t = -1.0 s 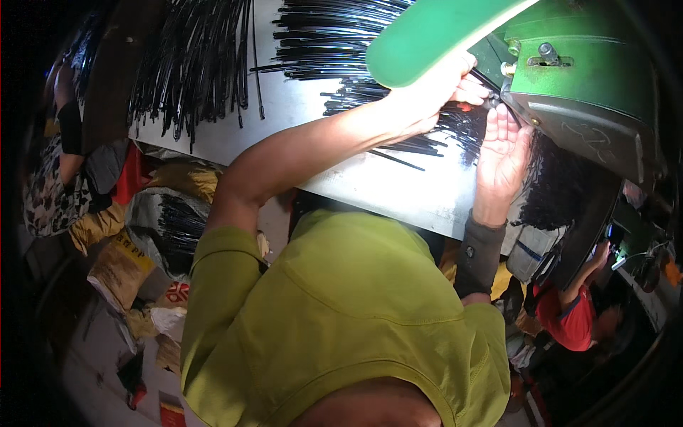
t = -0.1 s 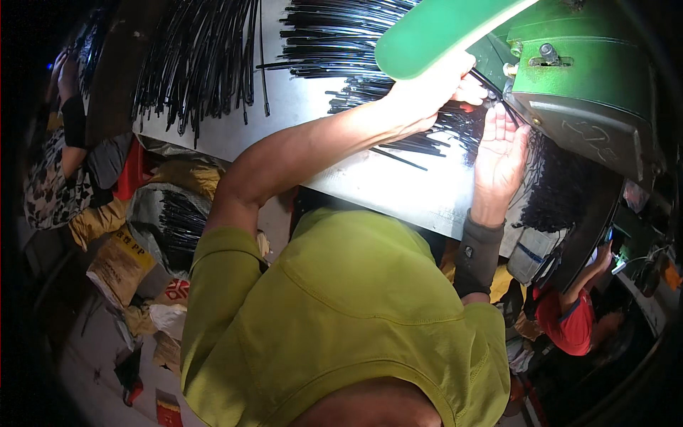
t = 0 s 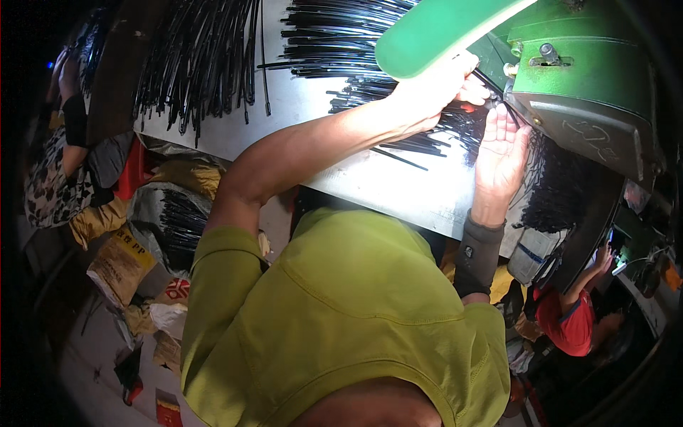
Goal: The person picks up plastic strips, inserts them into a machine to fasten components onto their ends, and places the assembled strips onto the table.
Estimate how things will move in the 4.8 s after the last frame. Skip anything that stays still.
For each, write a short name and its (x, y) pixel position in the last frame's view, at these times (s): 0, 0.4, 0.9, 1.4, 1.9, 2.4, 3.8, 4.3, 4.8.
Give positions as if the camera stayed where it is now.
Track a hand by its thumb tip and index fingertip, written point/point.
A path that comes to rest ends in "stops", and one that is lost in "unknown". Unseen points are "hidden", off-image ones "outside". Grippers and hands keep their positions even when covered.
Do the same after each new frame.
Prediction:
black plastic strip assembly: (487, 82) (487, 84) (490, 104) (466, 119) (462, 104) (489, 108) stops
left hand: (476, 62)/(478, 69) (473, 64)/(475, 69) (456, 67)/(463, 77) (469, 128)/(470, 133) (468, 117)/(468, 121) (494, 115)/(492, 117) (490, 105)/(489, 108) stops
right hand: (532, 132)/(519, 114) (531, 131)/(517, 116) (525, 144)/(516, 123) (464, 160)/(469, 147) (470, 155)/(472, 135) (482, 147)/(484, 130) (482, 139)/(482, 129) (487, 138)/(479, 137) (488, 138)/(478, 142)

